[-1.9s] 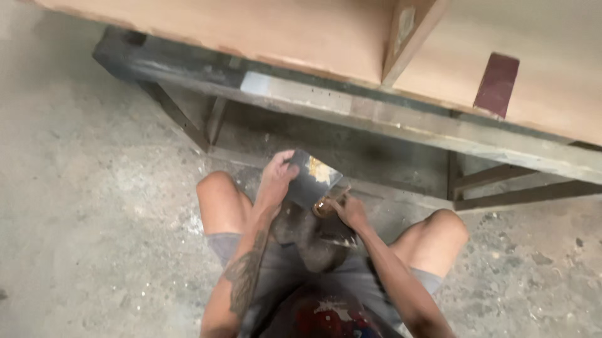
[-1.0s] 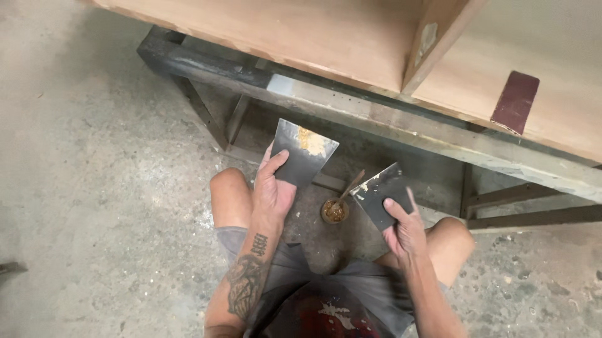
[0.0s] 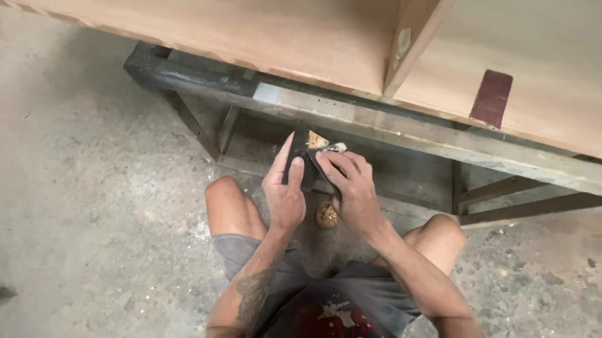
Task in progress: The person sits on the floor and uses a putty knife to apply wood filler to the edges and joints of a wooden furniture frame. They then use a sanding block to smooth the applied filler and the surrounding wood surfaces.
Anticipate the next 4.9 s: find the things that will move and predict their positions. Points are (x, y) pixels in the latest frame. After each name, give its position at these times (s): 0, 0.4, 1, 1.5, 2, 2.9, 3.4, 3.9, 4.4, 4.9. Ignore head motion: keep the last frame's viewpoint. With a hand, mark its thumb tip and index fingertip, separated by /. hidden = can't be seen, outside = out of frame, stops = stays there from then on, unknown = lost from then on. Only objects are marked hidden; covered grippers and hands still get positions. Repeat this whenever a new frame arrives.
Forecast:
dark metal scraper with a patch of filler: (306, 152) (311, 131) (304, 52) (301, 63) (300, 68) (301, 65) stops
dark metal scraper blade: (329, 167) (369, 162) hidden hidden hidden hidden hidden hidden hidden hidden
left hand: (299, 158)/(294, 136) (291, 124)/(288, 106) (281, 26)/(285, 44) (279, 35)/(284, 53) (278, 39)/(284, 55) (278, 36)/(283, 53) (281, 37)/(285, 54) (279, 34)/(284, 52) stops
right hand: (335, 176)/(317, 158) (370, 163)/(360, 133) unknown

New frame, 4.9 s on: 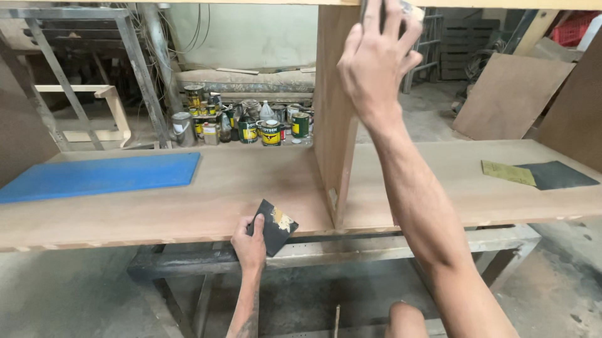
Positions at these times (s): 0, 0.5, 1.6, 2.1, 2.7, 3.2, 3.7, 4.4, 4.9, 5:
dark metal scraper with a patch of filler: (276, 226) (273, 227) (270, 231) (266, 231) (272, 234) (329, 273) (323, 336) outside outside outside
dark metal scraper blade: (389, 14) (394, 19) (452, 172) (455, 199) (459, 194) (366, 272) (347, 315) outside outside outside
left hand: (258, 216)/(261, 222) (257, 216)/(260, 222) (251, 217)/(250, 220) (248, 216)/(245, 219) (254, 220)/(247, 219) (312, 259)/(311, 253) (306, 316)/(305, 313) outside outside outside
right hand: (357, 26)/outside (364, 29)/outside (432, 190)/(429, 163) (438, 213)/(433, 190) (451, 206)/(448, 184) (373, 301)/(354, 279) (357, 335)/(342, 318) outside outside outside

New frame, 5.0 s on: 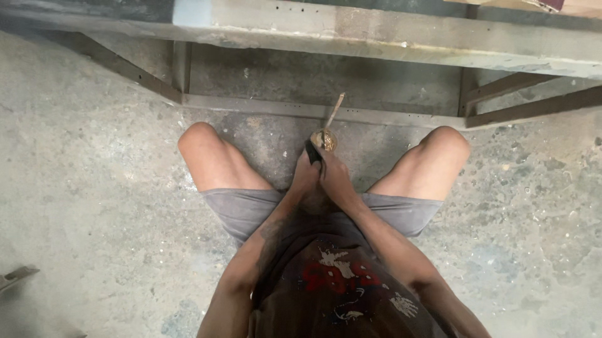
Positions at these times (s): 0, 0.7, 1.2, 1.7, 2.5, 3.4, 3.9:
dark metal scraper blade: (324, 156) (335, 146) (339, 165) (334, 157) (328, 154) stops
folded maroon sandpaper: (551, 4) (551, 4) (551, 4) (551, 4) (551, 4) outside outside
left hand: (318, 159)/(320, 138) (306, 152)/(306, 147) (320, 148)/(319, 148) (305, 143)/(301, 137) (287, 138)/(280, 132) outside outside
right hand: (321, 156)/(316, 145) (339, 137)/(343, 137) (344, 156)/(342, 163) (345, 153)/(344, 157) (457, 125)/(448, 137) (238, 14)/(224, 3) outside

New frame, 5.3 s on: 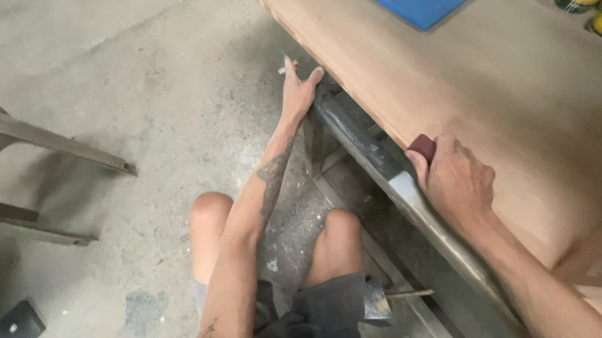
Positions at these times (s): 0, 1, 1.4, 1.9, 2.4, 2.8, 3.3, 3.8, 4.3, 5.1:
folded maroon sandpaper: (424, 148) (376, 113) (375, 116) (386, 132) (372, 114) (371, 110) (367, 103) (386, 124) (388, 131) (378, 123)
left hand: (318, 67)/(285, 59) (313, 81)/(298, 60) (313, 81)/(295, 59) (311, 79)/(291, 58) stops
right hand: (408, 152)/(440, 155) (370, 117)/(390, 115) (369, 118)/(393, 114) (371, 126)/(391, 125) (360, 114)/(383, 113) (361, 112)/(386, 113) (361, 108)/(383, 110) (372, 124)/(400, 128) (377, 129)/(400, 135) (367, 123)/(387, 125)

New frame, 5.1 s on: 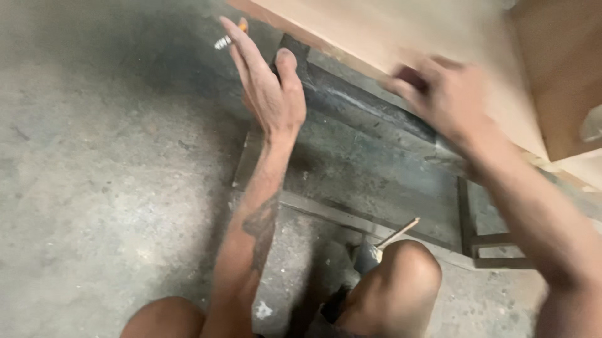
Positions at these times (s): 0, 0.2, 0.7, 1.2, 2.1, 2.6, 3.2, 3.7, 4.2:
folded maroon sandpaper: (410, 78) (397, 73) (420, 84) (372, 59) (357, 53) (390, 67) (406, 73) (352, 43) (376, 60)
right hand: (383, 83)/(402, 78) (377, 78)/(385, 69) (396, 88)/(418, 83) (354, 71)/(376, 64) (342, 65)/(373, 61) (369, 79)/(379, 65) (378, 78)/(404, 67) (338, 60)/(372, 46) (358, 69)/(392, 55)

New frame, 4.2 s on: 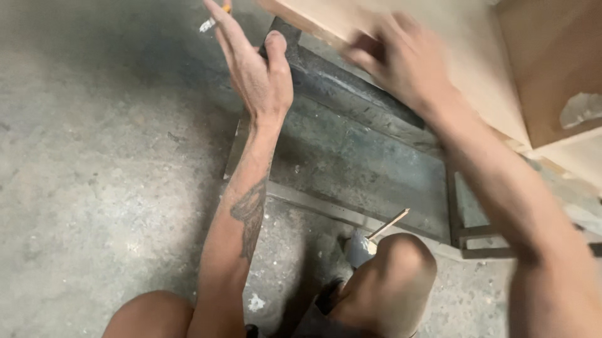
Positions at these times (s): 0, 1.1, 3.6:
folded maroon sandpaper: (367, 47) (414, 37) (528, 103)
left hand: (266, 31)/outside (272, 32)/outside (269, 311)/(272, 313)
right hand: (349, 56)/(382, 43) (369, 65)/(406, 15) (493, 103)/(492, 74)

